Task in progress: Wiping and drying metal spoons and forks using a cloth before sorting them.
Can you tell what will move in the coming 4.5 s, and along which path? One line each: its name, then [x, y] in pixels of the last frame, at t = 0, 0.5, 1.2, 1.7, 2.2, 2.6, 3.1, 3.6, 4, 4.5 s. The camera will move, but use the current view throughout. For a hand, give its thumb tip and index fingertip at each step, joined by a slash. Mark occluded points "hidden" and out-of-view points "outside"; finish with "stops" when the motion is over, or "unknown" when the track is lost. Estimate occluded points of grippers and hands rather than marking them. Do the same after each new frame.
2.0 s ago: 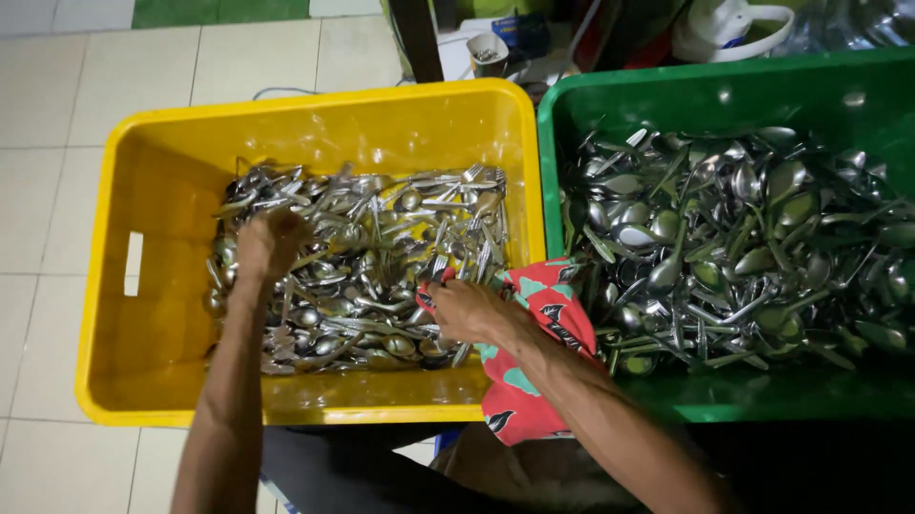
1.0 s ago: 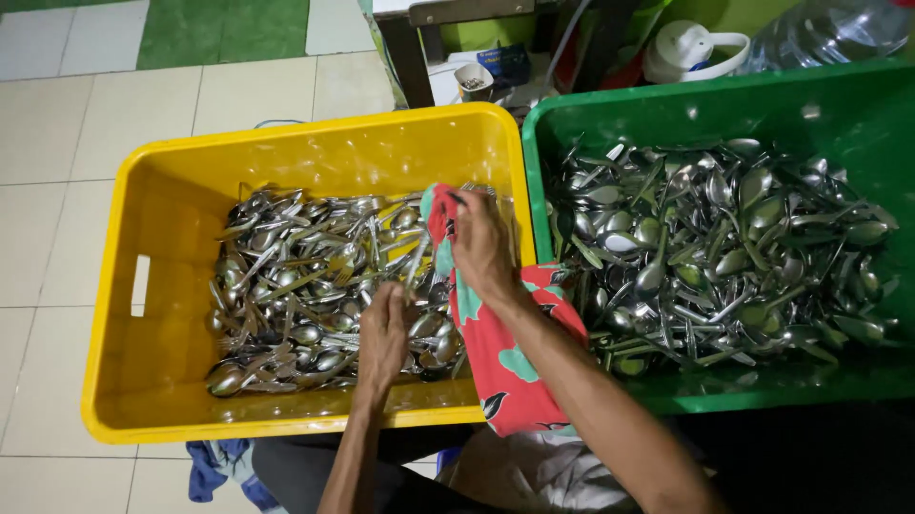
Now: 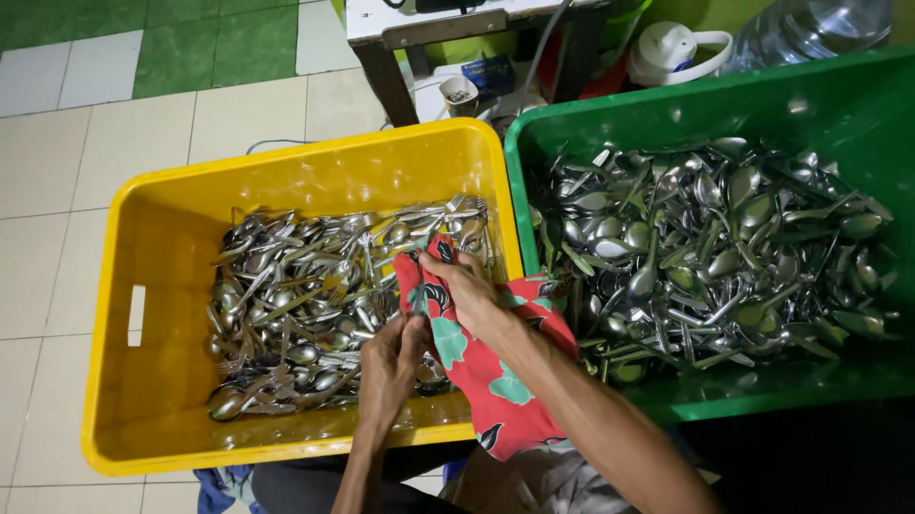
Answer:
red floral cloth: [496, 360] [515, 344] [505, 356] [498, 357] [502, 362] [506, 364] [502, 349] stops
metal fork: [420, 297] [350, 322] [418, 212] [418, 225] [380, 257] [357, 272] [419, 263] [424, 266] [416, 264] [412, 269]
left hand: [417, 320]/[428, 347] [309, 346]/[306, 353] [417, 280]/[440, 269] [417, 302]/[434, 308] [380, 251]/[399, 262] [338, 253]/[359, 246] [407, 281]/[429, 301] [405, 280]/[429, 286] [411, 279]/[428, 286] [426, 287]/[437, 312]
right hand: [419, 258]/[435, 257] [377, 337]/[353, 300] [425, 248]/[428, 239] [421, 248]/[420, 251] [409, 287]/[397, 290] [399, 301]/[409, 305] [439, 238]/[427, 214] [446, 229]/[447, 213] [426, 242]/[426, 230] [424, 268]/[429, 263]

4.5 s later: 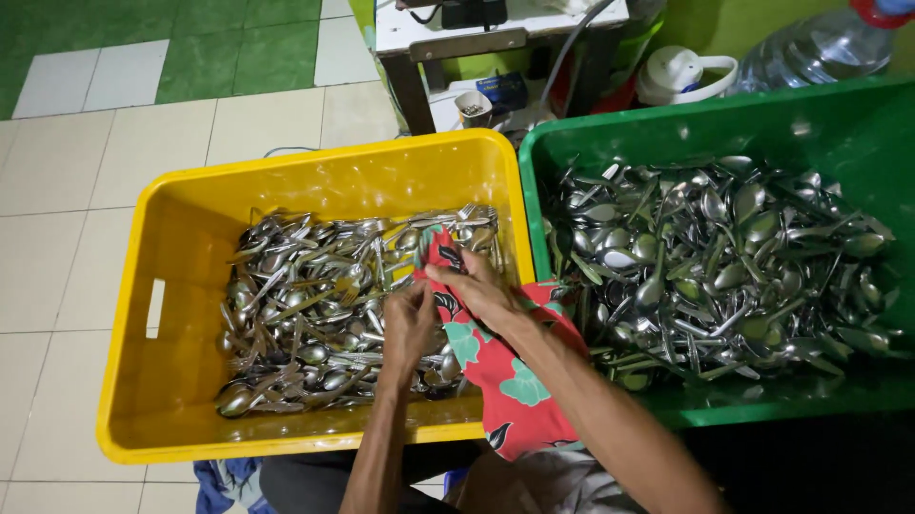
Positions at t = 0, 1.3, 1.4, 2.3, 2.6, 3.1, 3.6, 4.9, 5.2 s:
red floral cloth: [506, 360] [516, 371] [515, 371] [486, 343] [508, 350] [724, 280] [527, 301] [509, 308] [506, 314]
metal fork: [420, 271] [351, 325] [337, 298] hidden hidden hidden hidden hidden hidden
left hand: [433, 289]/[443, 314] [281, 282]/[303, 274] [282, 277]/[293, 277] [433, 285]/[433, 303] [407, 281]/[423, 309] [625, 460]/[636, 374] [588, 403]/[555, 415] [442, 308]/[438, 299] [434, 306]/[433, 297]
right hand: [432, 271]/[437, 266] [406, 370]/[413, 357] [415, 367]/[425, 358] [455, 235]/[453, 233] [474, 292]/[465, 279] [900, 199]/[823, 193] [503, 215]/[498, 211] [488, 234]/[497, 244] [512, 213]/[490, 241]

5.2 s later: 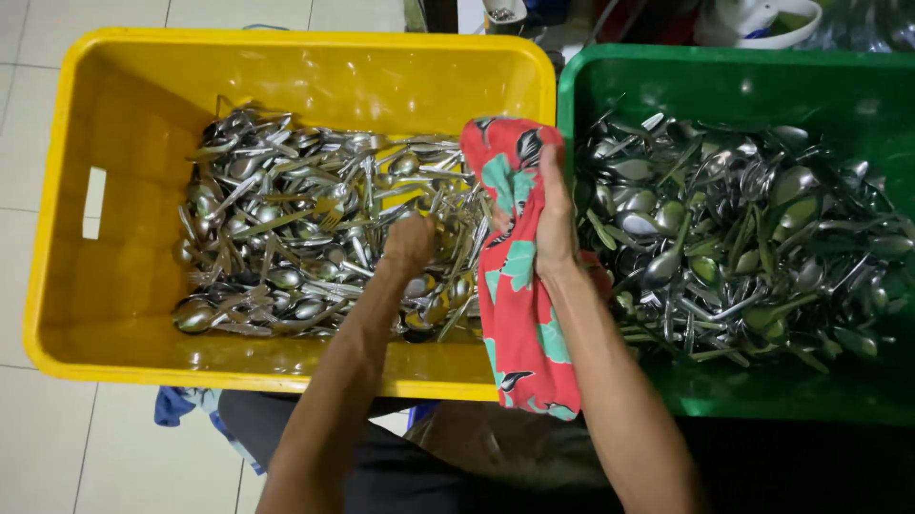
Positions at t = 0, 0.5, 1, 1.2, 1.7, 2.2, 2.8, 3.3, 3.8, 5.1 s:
red floral cloth: [518, 268] [521, 290] [525, 295] [529, 299] [502, 285] [504, 292] [502, 297] [502, 309] stops
metal spoon: [432, 211] [383, 161] [386, 177] [389, 191] [419, 203] [383, 201] [402, 160] [368, 194] [386, 184] [412, 185]
left hand: [424, 242]/[423, 232] [347, 176]/[348, 183] [370, 186]/[376, 194] [365, 185]/[372, 196] [381, 189]/[386, 194] [362, 183]/[368, 189] [417, 195]/[430, 197] [310, 152]/[357, 127] [354, 150]/[411, 137] [395, 166]/[408, 138]
right hand: [541, 150]/[509, 182] [441, 164]/[456, 135] [421, 181]/[411, 158] [412, 185]/[405, 164] [438, 155]/[431, 154] [408, 216]/[416, 189] [428, 162]/[441, 145] [387, 231]/[391, 229] [396, 220]/[391, 200] [405, 176]/[413, 173]

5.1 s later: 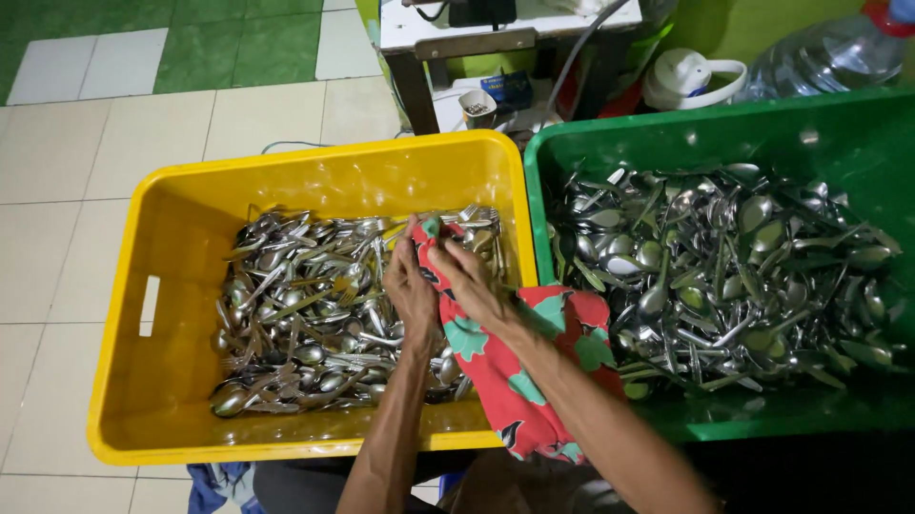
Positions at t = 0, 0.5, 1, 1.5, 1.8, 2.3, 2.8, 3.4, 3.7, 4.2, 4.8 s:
red floral cloth: [515, 354] [531, 366] [527, 358] [521, 355] [530, 363] [522, 360] [528, 361] [525, 359] [523, 356] [523, 350] [528, 363]
metal spoon: [422, 254] [405, 255] [413, 258] [420, 248] [402, 263] [424, 255] [396, 272] [427, 272] [421, 258] [435, 249] [381, 266]
left hand: [406, 240]/[416, 217] [409, 234]/[398, 221] [398, 229]/[441, 225] [405, 243]/[428, 227] [377, 238]/[395, 214] [418, 242]/[446, 248] [357, 231]/[399, 223] [412, 246]/[437, 231] [396, 243]/[414, 227] [434, 222]/[453, 212] [356, 239]/[360, 226]
right hand: [415, 248]/[423, 244] [422, 288]/[434, 294] [422, 270]/[420, 247] [432, 256]/[434, 229] [416, 300]/[419, 294] [430, 264]/[433, 249] [423, 325]/[413, 320] [440, 261]/[431, 243] [433, 266]/[435, 244] [447, 242]/[446, 227] [411, 315]/[399, 303]

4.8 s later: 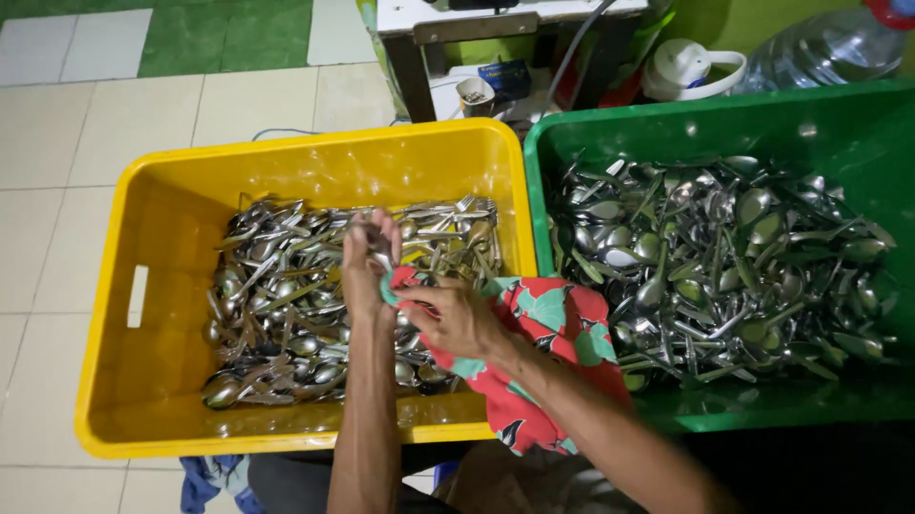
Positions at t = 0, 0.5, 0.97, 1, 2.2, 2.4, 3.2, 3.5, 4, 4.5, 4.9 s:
red floral cloth: [529, 360] [539, 367] [538, 358] [538, 357] [536, 309] [530, 304] [534, 318] [528, 334] [537, 352] [541, 359] [543, 350]
metal spoon: [383, 260] [419, 257] hidden hidden hidden hidden hidden hidden hidden hidden hidden
metal spoon: hidden hidden hidden hidden hidden hidden [403, 274] [474, 259] [424, 241] [436, 243] [437, 254]
left hand: [358, 232]/[363, 219] [404, 233]/[419, 216] [408, 174]/[431, 112] [414, 178]/[438, 120] [423, 289]/[422, 278] [416, 300]/[414, 305] [379, 306]/[374, 301] [480, 283]/[462, 276] [413, 272]/[431, 292] [426, 273]/[435, 287] [435, 275]/[439, 293]
right hand: [412, 310]/[400, 297] [436, 295]/[431, 286] [415, 306]/[419, 286] [419, 305]/[422, 287] [525, 208]/[521, 208] [519, 204]/[515, 219] [507, 197]/[507, 212] [516, 199]/[510, 209] [453, 249]/[453, 228] [441, 262]/[441, 249] [455, 245]/[457, 217]

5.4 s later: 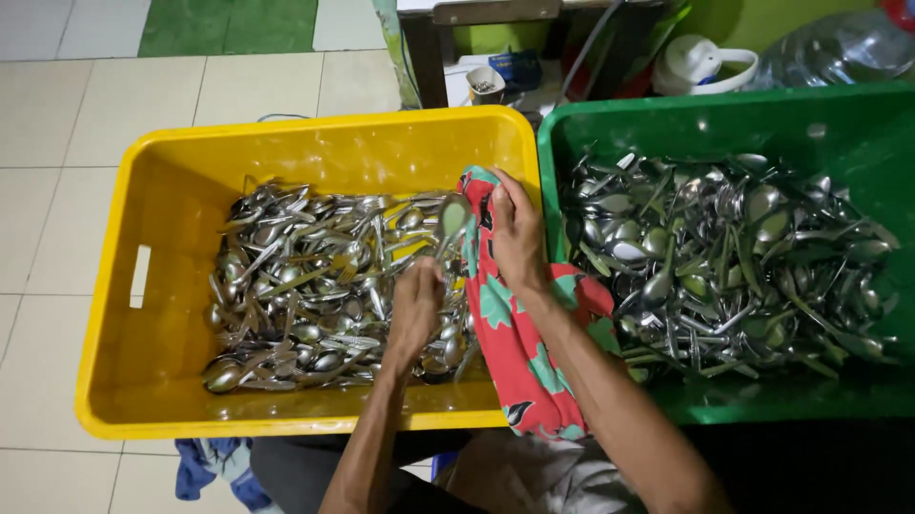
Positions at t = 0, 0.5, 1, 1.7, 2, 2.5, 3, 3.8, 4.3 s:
red floral cloth: [520, 321] [520, 344] [508, 360] [537, 357] [534, 359] [515, 349] [527, 359] stops
metal spoon: [446, 238] [445, 233] [423, 256] [428, 232] [396, 247] [439, 237] [399, 247] [461, 254] [438, 236]
left hand: [424, 261]/[444, 285] [440, 261]/[450, 295] [423, 211]/[441, 219] [407, 211]/[432, 195] [372, 218]/[389, 204] [425, 213]/[425, 183] [369, 220]/[376, 216] [472, 277]/[456, 236] [428, 215]/[417, 189]
right hand: [498, 189]/[489, 170] [442, 245]/[450, 248] [418, 281]/[430, 286] [431, 259]/[422, 242] [422, 293]/[416, 284] [454, 226]/[442, 233] [420, 287]/[447, 301] [477, 226]/[470, 218] [457, 246]/[446, 253]

